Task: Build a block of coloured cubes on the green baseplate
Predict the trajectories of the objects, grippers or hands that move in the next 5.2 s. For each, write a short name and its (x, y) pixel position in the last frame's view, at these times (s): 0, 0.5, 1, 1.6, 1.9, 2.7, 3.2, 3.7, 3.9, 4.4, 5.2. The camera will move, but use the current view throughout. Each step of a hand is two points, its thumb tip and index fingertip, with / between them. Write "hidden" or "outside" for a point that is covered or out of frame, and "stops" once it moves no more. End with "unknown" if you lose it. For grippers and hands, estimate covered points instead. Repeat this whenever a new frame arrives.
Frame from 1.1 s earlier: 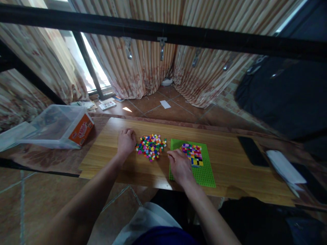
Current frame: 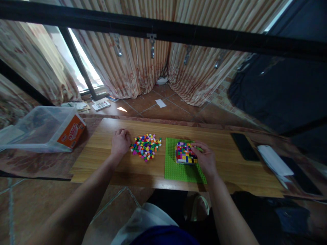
small toy cube: hidden hidden hidden hidden (152, 158) (156, 159) (185, 149) (189, 146) (189, 147) (190, 147) hidden
right hand: (192, 147)/(191, 145) (191, 147)/(192, 143) (191, 148)/(192, 144) (164, 156)/(160, 156) (154, 160)/(151, 158) (157, 161)/(155, 162) (187, 150)/(185, 150) (190, 146)/(190, 146) (190, 146)/(190, 146) (189, 147)/(191, 144) (192, 148)/(192, 145)

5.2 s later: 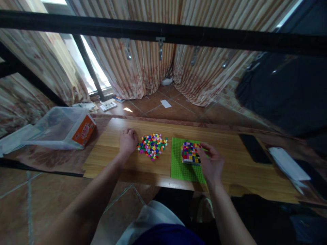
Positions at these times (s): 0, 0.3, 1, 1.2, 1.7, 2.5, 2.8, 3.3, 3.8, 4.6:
small toy cube: hidden hidden (157, 157) (166, 154) (197, 146) stops
right hand: (198, 148)/(198, 145) (165, 161)/(161, 161) (159, 158)/(154, 158) (169, 156)/(164, 156) (199, 148)/(194, 145) (197, 147)/(191, 143) (196, 147)/(192, 147) (195, 146)/(192, 147) (194, 146)/(191, 146) (195, 146)/(195, 143)

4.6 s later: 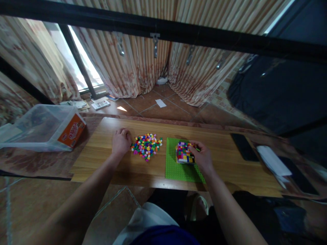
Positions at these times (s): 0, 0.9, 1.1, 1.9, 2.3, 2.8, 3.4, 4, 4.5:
small magenta cube: hidden (147, 160) (147, 160) (148, 160) (150, 160) (188, 146) stops
right hand: (189, 146)/(189, 143) (194, 146)/(195, 142) (195, 148)/(193, 144) (148, 161)/(147, 163) (151, 161)/(147, 163) (190, 146)/(188, 146) (188, 145)/(187, 145) stops

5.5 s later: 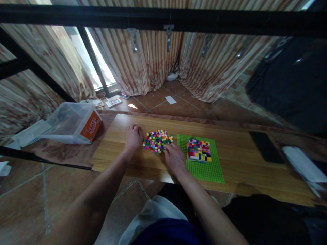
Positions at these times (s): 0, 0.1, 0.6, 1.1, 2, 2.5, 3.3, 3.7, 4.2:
small toy cube: (165, 148) (164, 148) (171, 150) (199, 142) (197, 141) (200, 139) (197, 140) hidden hidden
left hand: (139, 131)/(142, 130) (139, 131)/(142, 129) (139, 131)/(142, 130) (139, 130)/(142, 130) (139, 130)/(142, 130) (139, 130)/(142, 130) (139, 131)/(142, 130) (138, 129)/(140, 128) (154, 154)/(157, 151)
right hand: (166, 150)/(162, 150) (166, 150)/(162, 151) (174, 152)/(169, 151) (201, 143)/(196, 141) (199, 143)/(194, 137) (202, 140)/(200, 138) (198, 140)/(195, 141) (221, 138)/(214, 138) (215, 141)/(212, 141)

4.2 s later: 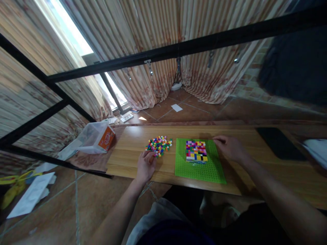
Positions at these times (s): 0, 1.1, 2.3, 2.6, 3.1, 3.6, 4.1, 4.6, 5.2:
small toy cube: (155, 155) (188, 143) (187, 143) (188, 144) (189, 145) hidden hidden hidden hidden
small toy cube: hidden hidden hidden hidden hidden hidden hidden (158, 152) (181, 144)
left hand: (155, 157)/(157, 154) (187, 144)/(191, 144) (186, 144)/(190, 143) (186, 147)/(191, 143) (186, 148)/(192, 144) (178, 147)/(183, 140) (154, 159)/(157, 157) (159, 156)/(162, 155) (181, 144)/(185, 145)
right hand: (214, 141)/(212, 142) (217, 147)/(213, 150) stops

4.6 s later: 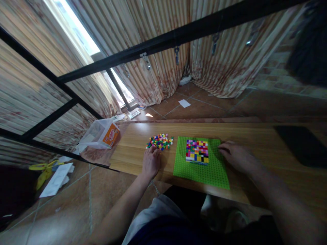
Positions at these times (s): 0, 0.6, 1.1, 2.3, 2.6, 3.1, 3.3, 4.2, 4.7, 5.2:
small toy cube: (158, 150) (181, 143) (189, 144) (188, 141) (190, 140) (191, 141) (188, 139) hidden hidden hidden
small toy cube: hidden hidden hidden hidden hidden hidden hidden (156, 153) (169, 148) (186, 143)
left hand: (159, 154)/(162, 153) (181, 143)/(185, 144) (187, 143)/(189, 139) (187, 140)/(187, 136) (189, 140)/(193, 140) (191, 140)/(194, 141) (189, 139)/(191, 138) (157, 157)/(159, 154) (168, 150)/(172, 150) (185, 145)/(189, 143)

